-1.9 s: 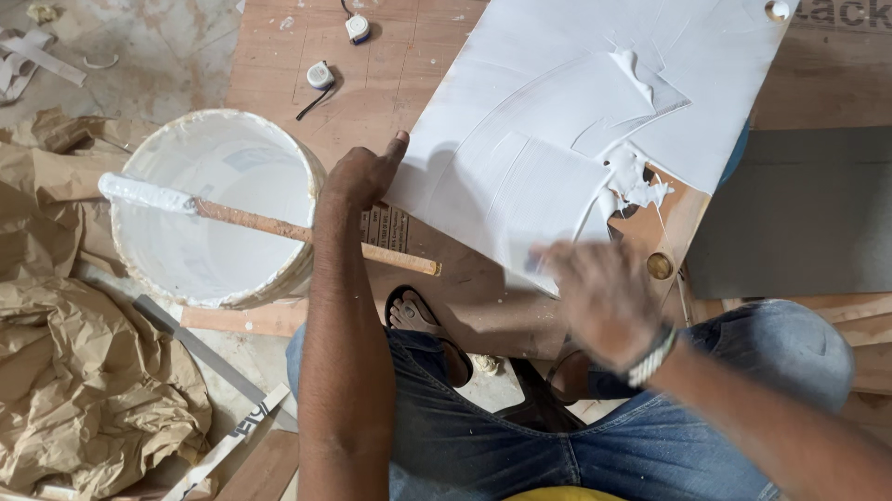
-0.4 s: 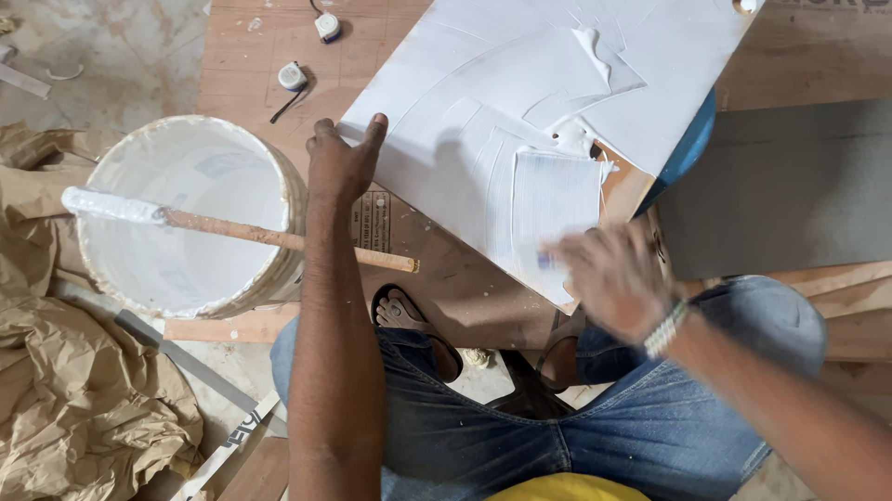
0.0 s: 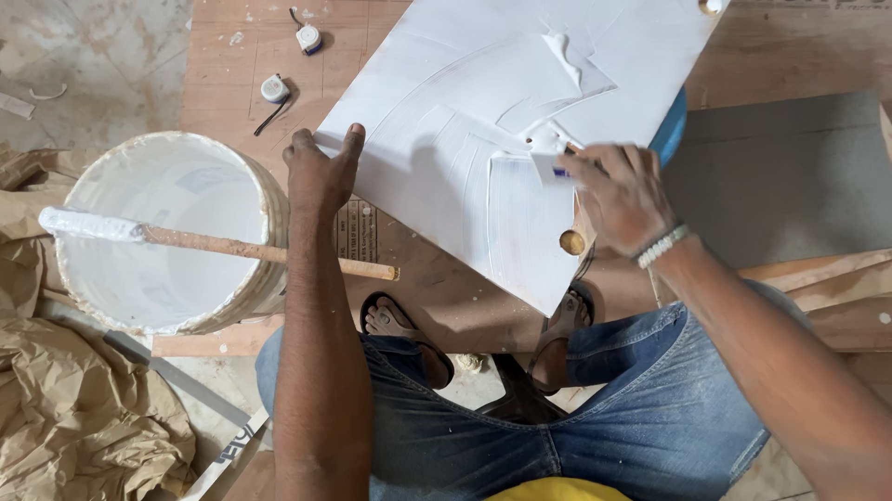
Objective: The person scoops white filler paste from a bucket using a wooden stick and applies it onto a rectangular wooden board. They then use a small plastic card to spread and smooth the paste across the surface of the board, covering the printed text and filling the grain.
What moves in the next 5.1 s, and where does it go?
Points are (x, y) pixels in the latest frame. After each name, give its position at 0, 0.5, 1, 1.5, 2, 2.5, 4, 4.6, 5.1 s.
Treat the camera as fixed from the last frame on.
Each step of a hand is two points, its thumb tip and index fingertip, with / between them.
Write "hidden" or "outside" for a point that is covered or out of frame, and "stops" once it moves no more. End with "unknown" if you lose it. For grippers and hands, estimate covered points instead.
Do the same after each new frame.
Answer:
small white plastic card: (555, 168) (595, 152) (598, 261) (531, 78) (547, 2) outside (419, 24) (518, 45) (589, 54)
left hand: (356, 132)/(308, 140) (359, 132)/(313, 140) (356, 134)/(312, 146) (365, 137)/(312, 145) (364, 139)/(311, 151) (375, 136)/(321, 143) (352, 149)/(312, 146) (301, 128)/(269, 130) (253, 99)/(247, 107)
right hand: (588, 196)/(563, 178) (623, 180)/(603, 154) (619, 256)/(599, 231) (544, 107)/(551, 100) (540, 26)/(554, 0) outside (434, 56)/(436, 35) (511, 73)/(529, 51) (567, 83)/(579, 46)

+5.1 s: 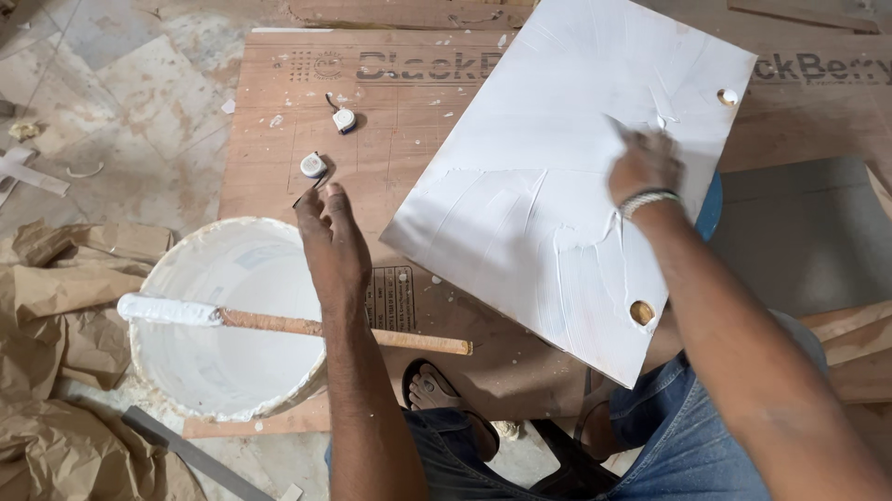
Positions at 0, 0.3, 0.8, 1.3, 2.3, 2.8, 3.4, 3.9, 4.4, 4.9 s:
small white plastic card: (622, 134) (437, 152) (627, 157) (441, 181) (483, 235) (593, 178) (587, 192) (541, 345) (574, 387) (604, 270)
left hand: (330, 189)/(313, 191) (317, 192)/(311, 193) (288, 191)/(290, 189) (241, 213)/(241, 208) (262, 210)/(284, 208) (280, 212)/(301, 210) (315, 205)/(331, 210) (332, 198)/(344, 204) (347, 190)/(359, 199) (355, 192)/(358, 201)
right hand: (602, 159)/(610, 126) (447, 178)/(453, 152) (604, 186)/(614, 169) (475, 206)/(458, 175) (509, 267)/(484, 230) (607, 199)/(598, 171) (606, 184)/(605, 173) (584, 330)/(556, 311) (602, 371)/(581, 348) (635, 281)/(610, 267)

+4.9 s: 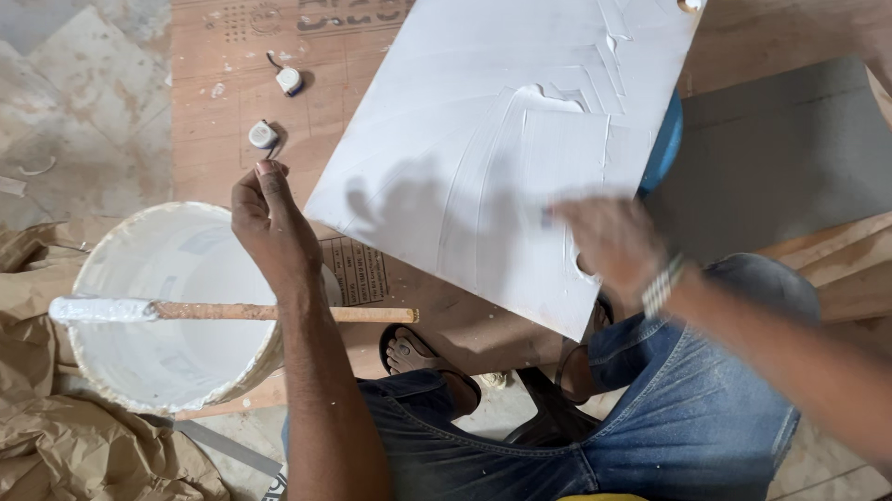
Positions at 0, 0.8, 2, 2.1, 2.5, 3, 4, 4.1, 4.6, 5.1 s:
white-coated rectangular wooden board: (521, 114) (499, 126) (485, 126) (482, 129) (514, 121) (541, 110) (555, 97) stops
small white plastic card: (549, 216) (564, 54) outside outside (797, 73) (686, 7) (493, 283) (521, 234) (540, 259) (581, 224)
left hand: (267, 167)/(282, 176) (294, 184)/(319, 197) (302, 171)/(305, 194) (303, 171)/(304, 195) (287, 121)/(309, 130) (335, 157)/(343, 199) (343, 158)/(341, 185) (340, 160)/(337, 188) (343, 147)/(338, 180) (477, 233)/(503, 238)
right hand: (580, 222)/(555, 211) (583, 78)/(568, 67) outside outside (812, 59)/(787, 55) (708, 24)/(710, 2) (522, 264)/(502, 243) (556, 217)/(529, 196) (581, 240)/(561, 219) (609, 222)/(589, 195)

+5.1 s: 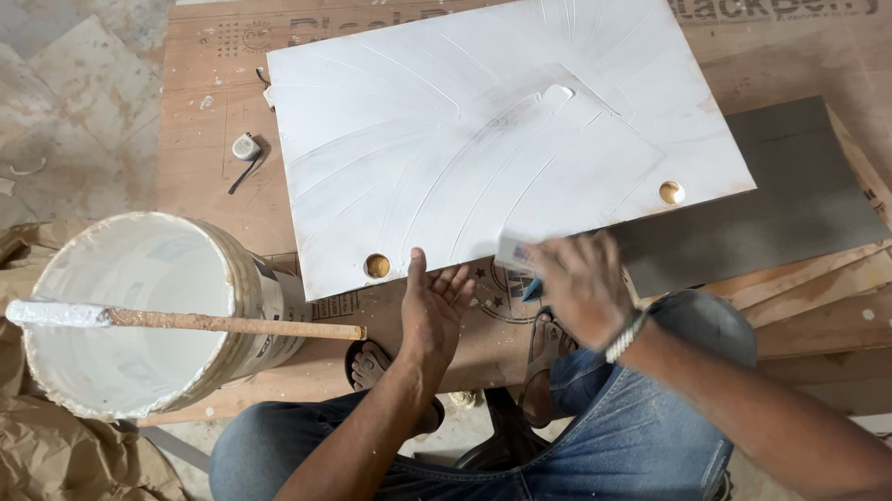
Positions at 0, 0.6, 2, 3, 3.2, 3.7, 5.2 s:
white-coated rectangular wooden board: (502, 134) (483, 118) (459, 119) (445, 121) (444, 127) stops
small white plastic card: (521, 253) (496, 288) (546, 93) (580, 266) (564, 80) (590, 306) (576, 97)
left hand: (420, 260)/(449, 264) (353, 225)/(369, 212) (336, 203)/(352, 196) (331, 190)/(338, 182) (324, 190)/(334, 182) (318, 185)/(325, 173) (297, 186)/(325, 207)
right hand: (549, 253)/(528, 226) (544, 273)/(516, 255) (573, 122)/(547, 109) (609, 264)/(582, 248) (594, 110)/(571, 91) (620, 297)/(593, 281) (604, 109)/(582, 95)

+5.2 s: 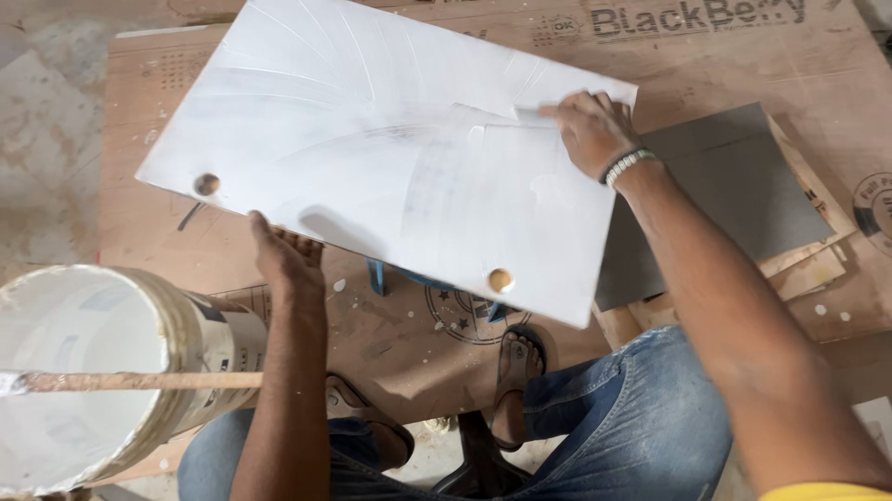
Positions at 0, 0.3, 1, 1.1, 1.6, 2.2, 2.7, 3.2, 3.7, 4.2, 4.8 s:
white-coated rectangular wooden board: (401, 153) (432, 150) (444, 169) (444, 169) (457, 156) (456, 166) (432, 180) stops
small white plastic card: (537, 116) (612, 290) (486, 279) (483, 331) (436, 252) (525, 73) (548, 62) (233, 229) (568, 76) (218, 138) (309, 82)
left hand: (251, 218)/(282, 239) (340, 256)/(363, 274) (329, 252)/(342, 232) (256, 213)/(233, 203) (281, 217)/(230, 219) (285, 228)/(265, 244) (214, 214)/(210, 231) (132, 212)/(155, 221) (52, 245)/(93, 239) (6, 279)/(44, 272) (68, 251)/(100, 246)
right hand: (566, 126)/(543, 113) (657, 300)/(619, 280) (512, 266)/(475, 248) (510, 324)/(484, 302) (472, 262)/(438, 233) (531, 97)/(543, 84) (548, 79)/(561, 86) (276, 247)/(264, 219) (561, 101)/(579, 81) (264, 175)/(241, 147) (305, 103)/(317, 81)

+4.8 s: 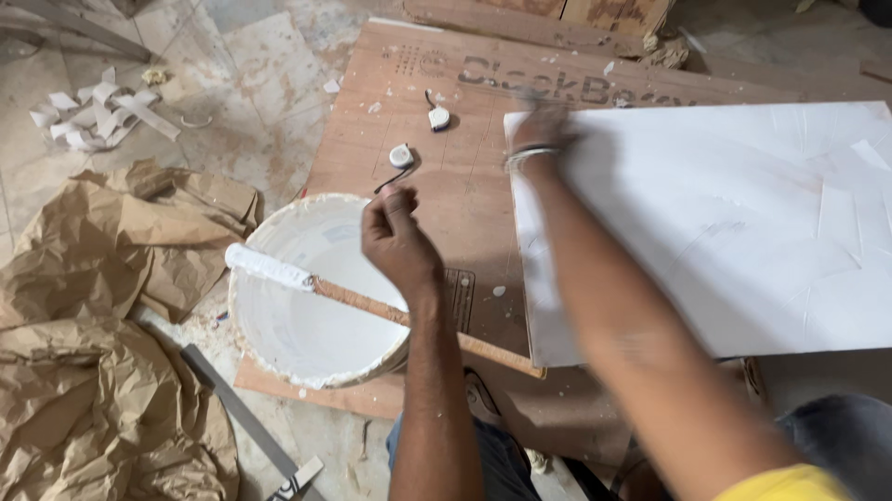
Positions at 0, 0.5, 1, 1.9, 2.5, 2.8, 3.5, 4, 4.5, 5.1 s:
small white plastic card: (537, 102) (749, 127) (440, 118) (436, 164) (608, 161) (484, 188) (453, 250) (690, 216) (690, 226) (491, 347)
left hand: (389, 188)/(406, 192) (375, 192)/(395, 197) (360, 200)/(383, 204) (351, 213)/(375, 220) (350, 214)/(375, 219) (341, 220)/(368, 227) (328, 222)/(361, 223) (324, 224)/(357, 225) (295, 241)/(325, 236) (299, 227)/(335, 225)
right hand: (527, 119)/(541, 102) (730, 150)/(749, 127) (444, 144)/(459, 116) (457, 193)/(458, 164) (608, 187)/(634, 170) (505, 222)/(497, 188) (489, 270)/(474, 237) (696, 252)/(689, 204) (699, 261)/(687, 213) (531, 379)/(504, 333)

